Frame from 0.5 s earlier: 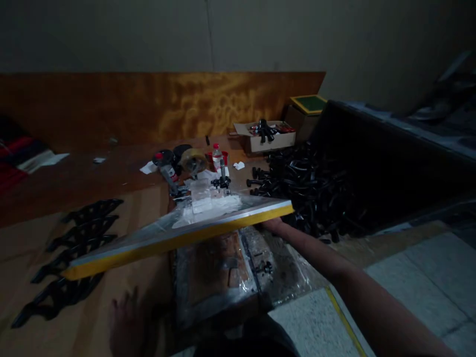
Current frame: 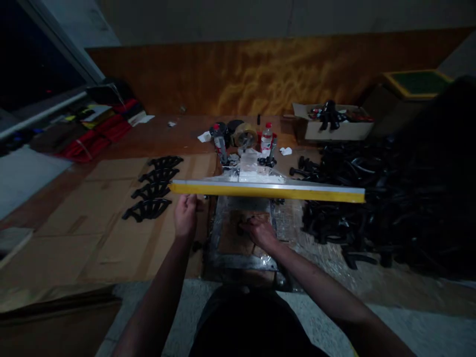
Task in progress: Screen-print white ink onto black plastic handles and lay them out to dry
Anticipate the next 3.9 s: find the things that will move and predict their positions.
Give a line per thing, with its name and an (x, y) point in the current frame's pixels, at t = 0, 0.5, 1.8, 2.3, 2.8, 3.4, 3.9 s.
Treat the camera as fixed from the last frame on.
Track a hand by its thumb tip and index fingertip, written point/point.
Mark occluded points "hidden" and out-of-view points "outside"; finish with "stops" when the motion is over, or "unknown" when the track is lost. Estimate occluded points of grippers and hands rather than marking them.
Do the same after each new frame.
aluminium printing screen frame: (260, 184) (258, 228) (260, 220) (255, 187) (255, 187) (264, 186) (257, 228)
black plastic handle: (245, 227) hidden hidden (234, 232) (180, 239) stops
black plastic handle: hidden hidden hidden hidden (319, 226) (249, 227) hidden
left hand: (196, 194)/(198, 195) (214, 218)/(218, 214) (205, 206)/(215, 208) unknown

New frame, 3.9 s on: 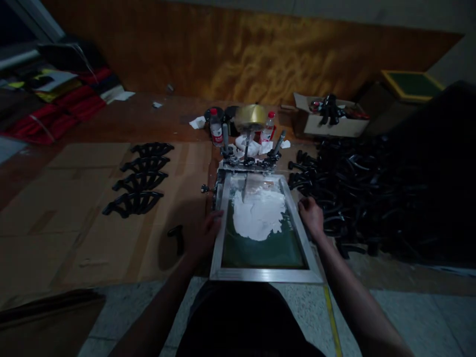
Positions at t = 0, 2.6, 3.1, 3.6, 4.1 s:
aluminium printing screen frame: (260, 224) (278, 178) (283, 174) (262, 221) (258, 222)
small ink squeegee: (254, 185) (254, 185) (254, 185) (254, 185) (248, 220)
black plastic handle: hidden (306, 222) (252, 224) hidden hidden
right hand: (295, 198)/(295, 193) (294, 211)/(299, 200) (251, 219)/(262, 218) (295, 208)/(296, 205) (256, 222)/(251, 221)

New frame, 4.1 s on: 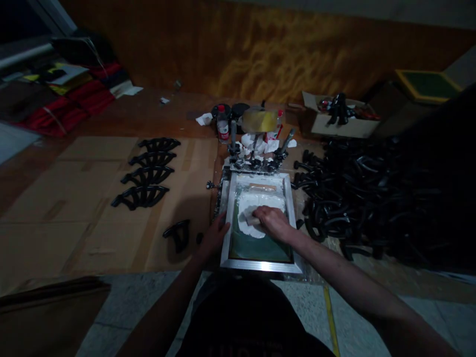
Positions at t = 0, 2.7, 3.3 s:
small ink squeegee: (254, 217) (260, 181) (261, 229)
left hand: (229, 223)/(227, 212) (223, 212)/(227, 207) (227, 223)/(225, 214)
right hand: (261, 220)/(256, 219) (298, 193)/(296, 186) (263, 231)/(257, 230)

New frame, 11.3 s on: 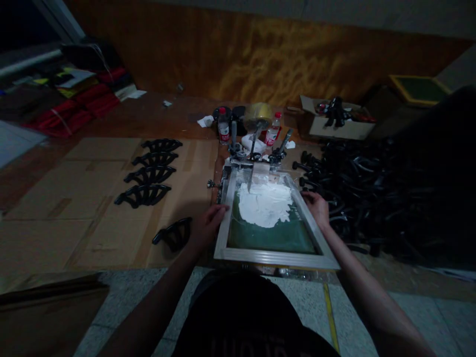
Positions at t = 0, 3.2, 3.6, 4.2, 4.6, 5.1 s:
aluminium printing screen frame: (269, 214) (288, 174) (268, 215) (261, 218) stops
small ink squeegee: (260, 176) (260, 176) (260, 176) (258, 193) (254, 206) (253, 200)
left hand: (224, 208)/(227, 207) (211, 156)/(222, 162) (225, 211)/(229, 211) (230, 226)/(226, 216) stops
right hand: (298, 195)/(294, 192) (256, 214)/(263, 215) (302, 195)/(301, 195) (259, 200)/(258, 197) (261, 208)/(258, 209) (259, 204)/(257, 202)

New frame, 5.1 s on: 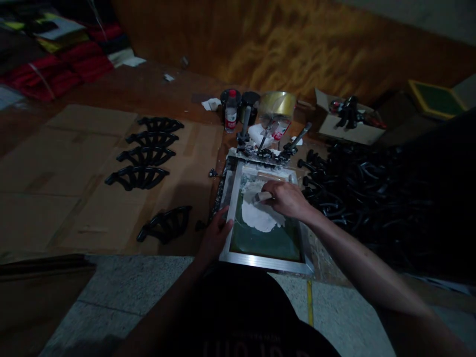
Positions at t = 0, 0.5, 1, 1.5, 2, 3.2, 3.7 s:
small ink squeegee: (264, 197) (263, 190) (259, 199) (261, 193) (258, 188) (256, 207) (252, 217)
right hand: (266, 201)/(264, 198) (264, 193)/(261, 192) (262, 203)/(260, 201) (262, 196)/(260, 194) (259, 192)/(256, 189) (260, 213)/(256, 211) (261, 222)/(254, 220)

